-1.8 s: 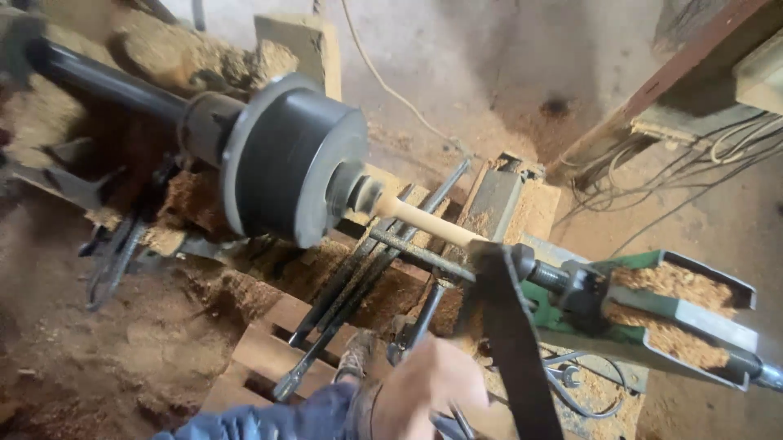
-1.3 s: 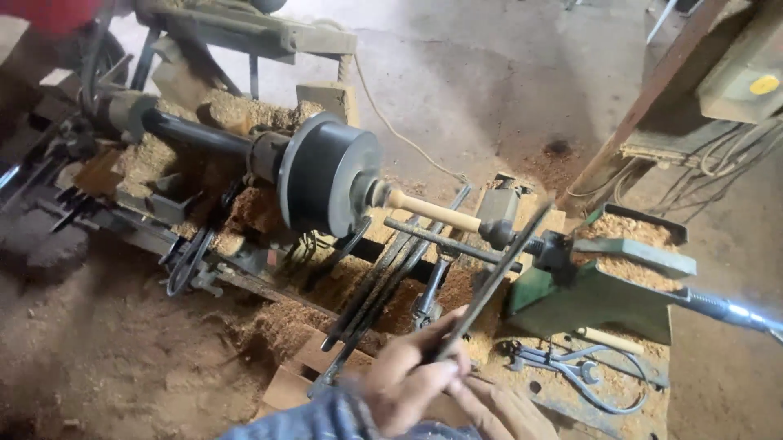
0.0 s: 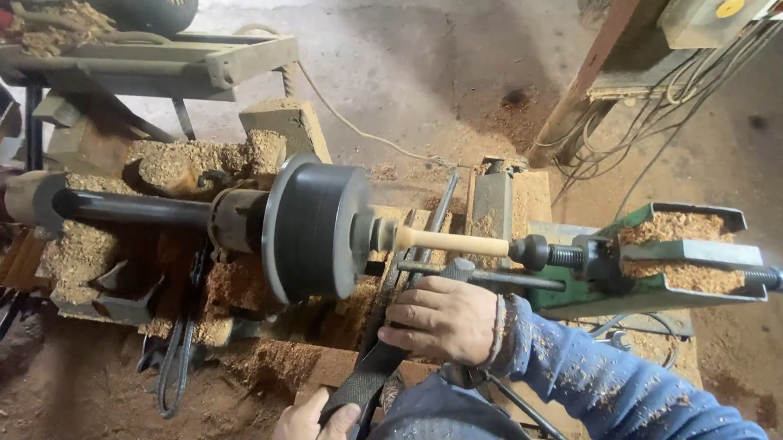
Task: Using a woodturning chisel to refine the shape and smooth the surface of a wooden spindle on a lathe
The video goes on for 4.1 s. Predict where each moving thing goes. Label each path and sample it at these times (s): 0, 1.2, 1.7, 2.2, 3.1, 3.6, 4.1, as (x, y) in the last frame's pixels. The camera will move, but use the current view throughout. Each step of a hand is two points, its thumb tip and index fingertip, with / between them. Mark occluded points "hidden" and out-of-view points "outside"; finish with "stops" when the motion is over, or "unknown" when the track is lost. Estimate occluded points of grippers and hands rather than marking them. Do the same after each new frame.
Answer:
flat dark crosshatched turning chisel: (387, 354) (394, 339) (391, 342) (390, 337) (391, 327) (391, 325) (396, 322)
left hand: (358, 399)/(335, 413) (347, 390)/(316, 407) (352, 380)/(334, 403) (346, 374)/(324, 403) (342, 367)/(309, 396) (342, 371)/(308, 393) (347, 369)/(320, 391)
right hand: (399, 332)/(377, 330) (432, 307)/(407, 306) (429, 309)/(406, 304) (421, 324)/(399, 302) (423, 306)/(401, 294) (429, 295)/(404, 290) (434, 290)/(410, 288)

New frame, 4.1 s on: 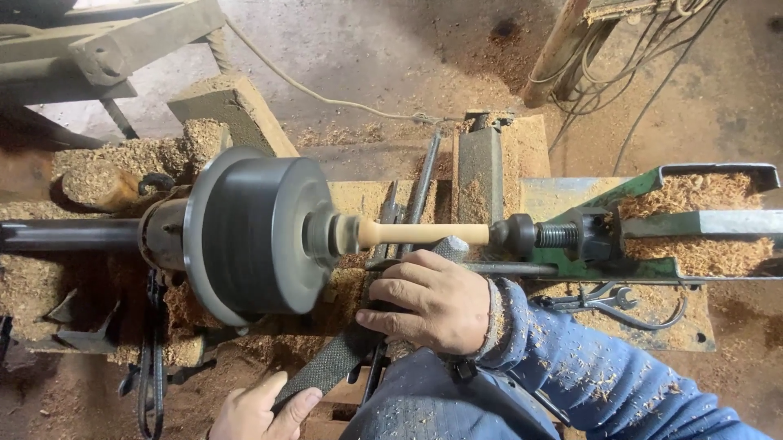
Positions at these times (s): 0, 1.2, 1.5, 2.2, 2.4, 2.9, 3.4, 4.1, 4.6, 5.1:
flat dark crosshatched turning chisel: (357, 339) (367, 336) (371, 335) (365, 338) (367, 336) (373, 335) (374, 335) (364, 350) (354, 349) (356, 347)
left hand: (316, 386)/(290, 412) (323, 383)/(297, 406) (324, 380)/(293, 404) (319, 383)/(290, 403) (322, 380)/(295, 396) (325, 382)/(296, 401) (324, 384)/(283, 404) (328, 394)/(297, 423) stops
right hand: (384, 313)/(356, 313) (395, 310)/(370, 309) (401, 309)/(373, 307) (396, 314)/(370, 311) (399, 312)/(372, 309) (408, 303)/(381, 305) (410, 309)/(384, 303) (379, 327)/(358, 327) (368, 327)/(343, 329) (371, 337)/(348, 327)

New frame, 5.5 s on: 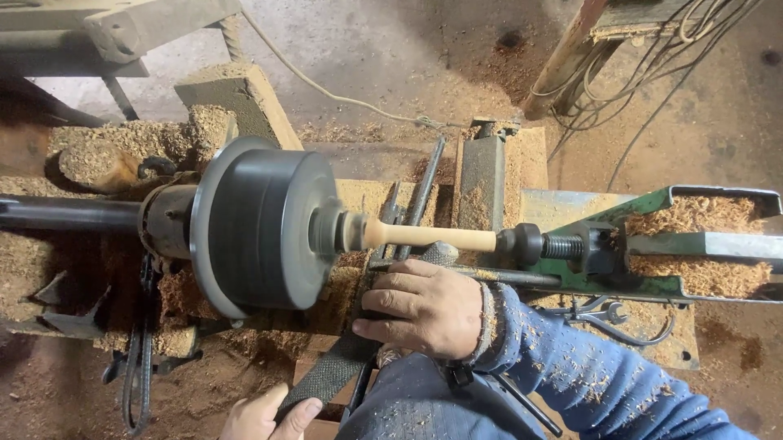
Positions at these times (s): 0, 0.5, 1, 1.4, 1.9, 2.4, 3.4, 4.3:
flat dark crosshatched turning chisel: (355, 346) (356, 345) (358, 344) (360, 343) (364, 343) (368, 342) (374, 340) (379, 337)
left hand: (316, 394)/(289, 417) (316, 392)/(280, 418) (316, 394)/(282, 417) (315, 392)/(279, 414) (317, 392)/(284, 411) (319, 390)/(288, 407) (325, 389)/(287, 410) (325, 387)/(294, 393)
right hand: (378, 331)/(354, 326) (380, 330)/(358, 323) (384, 318)/(361, 320) (389, 331)/(365, 319) (397, 325)/(374, 317) (405, 316)/(380, 316) (414, 316)/(390, 314) (425, 313)/(402, 308)

